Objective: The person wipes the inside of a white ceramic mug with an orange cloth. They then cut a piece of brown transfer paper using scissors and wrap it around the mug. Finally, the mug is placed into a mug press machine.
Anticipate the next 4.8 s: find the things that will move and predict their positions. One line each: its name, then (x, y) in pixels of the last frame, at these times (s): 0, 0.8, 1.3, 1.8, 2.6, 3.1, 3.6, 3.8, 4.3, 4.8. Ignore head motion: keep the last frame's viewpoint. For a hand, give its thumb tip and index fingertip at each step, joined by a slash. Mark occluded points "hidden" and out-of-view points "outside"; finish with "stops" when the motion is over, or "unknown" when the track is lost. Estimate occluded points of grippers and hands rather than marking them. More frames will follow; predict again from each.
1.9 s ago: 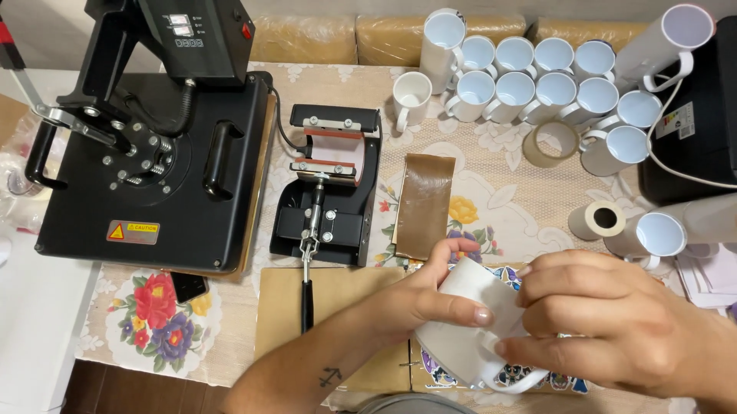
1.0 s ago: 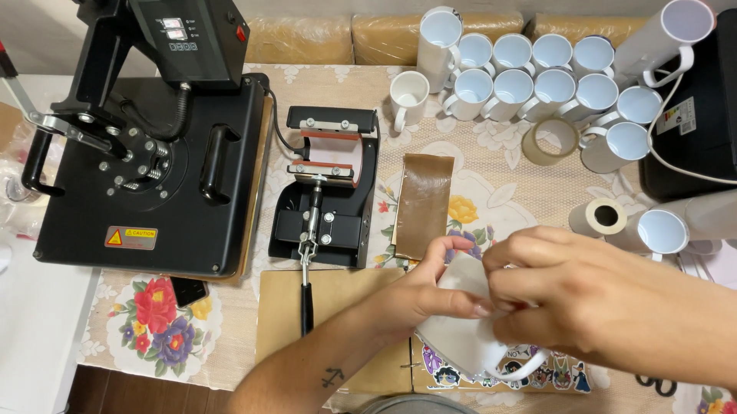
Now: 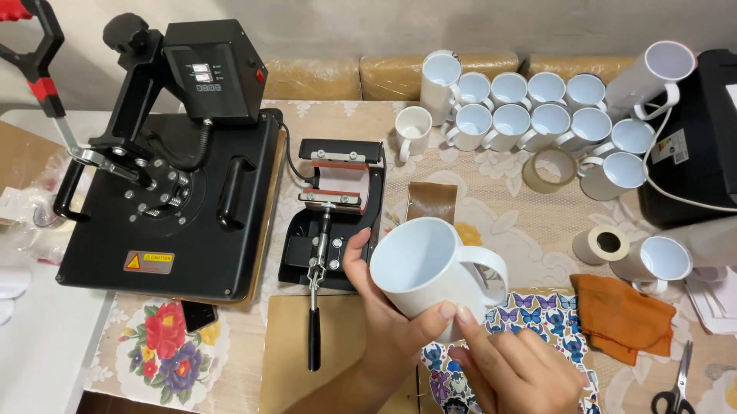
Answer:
white ceramic mug: (431, 276) (433, 287) (417, 280) (416, 276) (422, 277) (481, 305) (499, 273) (489, 255) (494, 291) (445, 294)
orange cloth: (622, 316) (622, 316) (622, 316) (622, 316) (622, 316) (622, 316) (622, 316) (622, 316) (622, 316) (603, 302)
left hand: (444, 305)/(371, 236) (447, 316)/(380, 241) (429, 308)/(376, 236) (426, 301)/(379, 233) (431, 286)/(382, 239) (480, 321)/(453, 258) (402, 283)/(408, 283) (405, 287)/(411, 284) (463, 318)/(453, 237) (459, 329)/(435, 258)
right hand: (458, 342)/(463, 312) (452, 354)/(484, 297) unknown

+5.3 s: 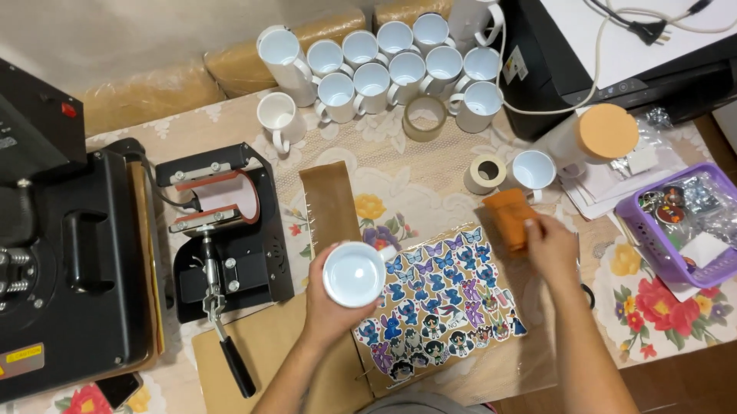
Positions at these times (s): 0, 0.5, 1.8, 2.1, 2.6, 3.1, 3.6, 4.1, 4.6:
white ceramic mug: (354, 275) (364, 222) (358, 223) (358, 223) (351, 226) (352, 225) (354, 220) (363, 226) (352, 244)
orange cloth: (510, 219) (519, 262) (406, 278) (412, 294) (378, 214) (371, 213) (363, 214) (373, 224) (380, 216)
left hand: (379, 301)/(334, 245) (383, 242)/(349, 206) (377, 274)/(381, 237) (388, 299)/(401, 297) (380, 247)/(351, 205) (370, 233)/(363, 205) (377, 245)/(348, 198) (382, 253)/(371, 205) (377, 273)/(369, 215)
right hand: (530, 222)/(531, 231) (534, 227)/(515, 211) (447, 250)/(418, 220) (446, 280)/(413, 266) (380, 220)/(385, 190) (374, 212)/(378, 193) (363, 210)/(372, 186) (392, 218)/(379, 222) (385, 247)/(374, 248)

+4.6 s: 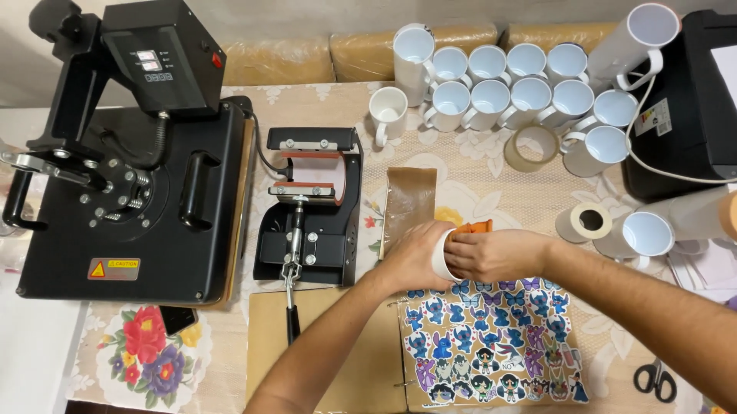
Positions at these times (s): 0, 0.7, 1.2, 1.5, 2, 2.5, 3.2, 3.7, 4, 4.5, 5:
white ceramic mug: (442, 254) (442, 270) (430, 273) (434, 290) (433, 292) (436, 263) (433, 284) (444, 292) (478, 258) (465, 249) (475, 248)
orange cloth: (470, 233) (455, 277) (445, 304) (446, 301) (449, 294) (453, 285) (589, 215) (521, 244) stops
left hand: (449, 288)/(456, 229) (452, 295)/(459, 244) (440, 279)/(457, 264) (423, 308)/(457, 263) (428, 304)/(460, 263) (436, 269)/(459, 247) (453, 316)/(412, 243) (449, 330)/(449, 257) (409, 274)/(404, 246) (401, 268)/(405, 262) (414, 253)/(421, 244)
right hand: (464, 265)/(452, 263) (448, 277)/(450, 279) (435, 282)/(431, 282) (441, 272)/(439, 272) (439, 277)/(443, 277) (434, 262)/(446, 264) (584, 218)/(604, 204) (480, 259)/(465, 271) (486, 261)/(486, 272) (464, 268)/(464, 260) (466, 269)/(472, 255)

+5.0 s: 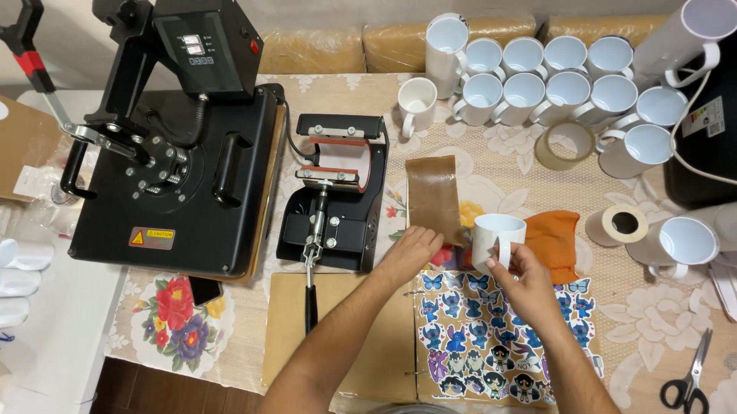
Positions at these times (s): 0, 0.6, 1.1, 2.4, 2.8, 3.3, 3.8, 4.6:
white ceramic mug: (497, 241) (477, 211) (490, 225) (410, 273) (381, 312) (395, 288) (408, 269) (445, 243)
dark brown transfer sheet: (434, 201) (437, 229) (436, 249) (348, 283) hidden (263, 373) (313, 323) (377, 265)
left hand: (435, 246)/(443, 237) (447, 242)/(464, 230) (415, 298)/(432, 281) (408, 312)/(408, 242) (398, 367)/(368, 260) (406, 337)/(390, 251) (424, 319)/(403, 230) (430, 288)/(355, 222)
right hand: (487, 264)/(495, 251) (454, 263)/(470, 229) (464, 273)/(484, 245) (439, 316)/(437, 302) (441, 364)/(444, 340) (448, 337)/(454, 303) (442, 306)/(444, 299) (463, 278)/(458, 273)

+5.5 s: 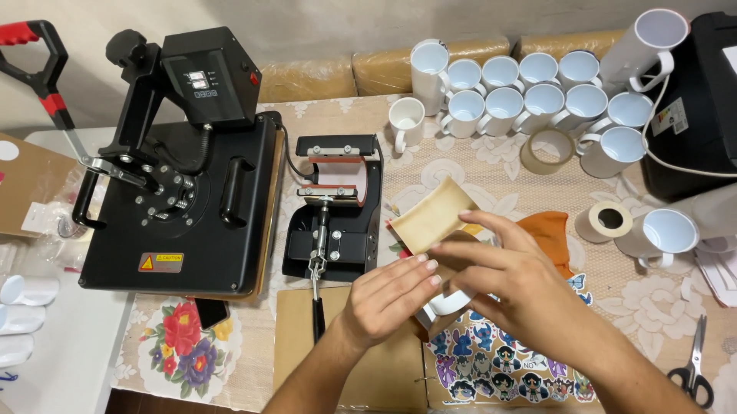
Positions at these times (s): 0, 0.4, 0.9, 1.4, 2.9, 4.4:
white ceramic mug: (451, 287) (465, 275) (468, 231) (456, 234) (436, 324) (391, 249)
dark brown transfer sheet: (456, 265) (479, 274) (469, 237) (472, 212) (484, 325) (382, 249)
light tan paper sheet: (434, 216) (434, 216) (429, 221) (455, 244) (463, 290) (376, 251)
left hand: (436, 289)/(437, 280) (415, 269)/(399, 241) (428, 239)/(415, 241) (448, 252)/(427, 226) (454, 359)/(408, 272) (363, 250)/(413, 229)
right hand: (453, 297)/(452, 288) (492, 281)/(487, 261) (485, 227)/(496, 224) (480, 230)/(488, 225) (489, 335)/(500, 328) (423, 269)/(414, 204)

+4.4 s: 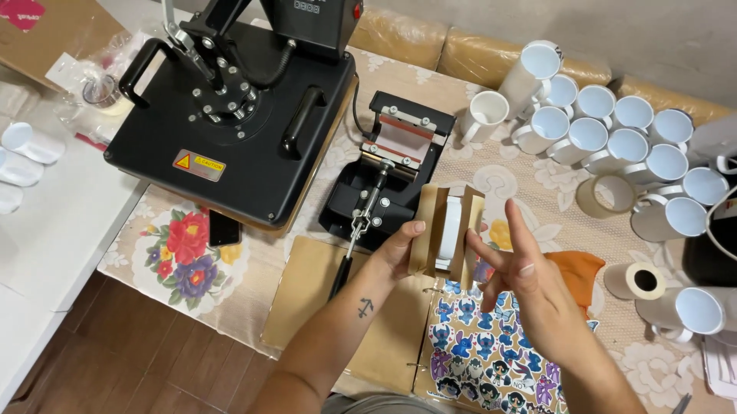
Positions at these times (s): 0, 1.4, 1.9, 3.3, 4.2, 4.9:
white ceramic mug: (449, 233) (459, 161) (446, 171) (393, 141) (396, 126) (396, 126)
dark brown transfer sheet: (440, 230) (438, 142) (429, 150) (375, 132) (381, 114) (381, 114)
light tan paper sheet: (428, 230) (456, 172) (442, 180) (385, 149) (381, 133) hidden
black-handled mug press lever: (341, 277) (342, 270) (349, 276) (347, 282) (353, 181) (385, 138)
left hand: (426, 225)/(475, 222) (358, 284)/(338, 256) (358, 290)/(347, 265) (351, 301)/(346, 278) (367, 192)/(359, 182) (398, 139)/(390, 123)
right hand: (528, 266)/(514, 199) (482, 170)/(489, 168) (461, 175)/(465, 174) (409, 151)/(413, 145) (443, 137)/(453, 118) (519, 223)/(524, 216)

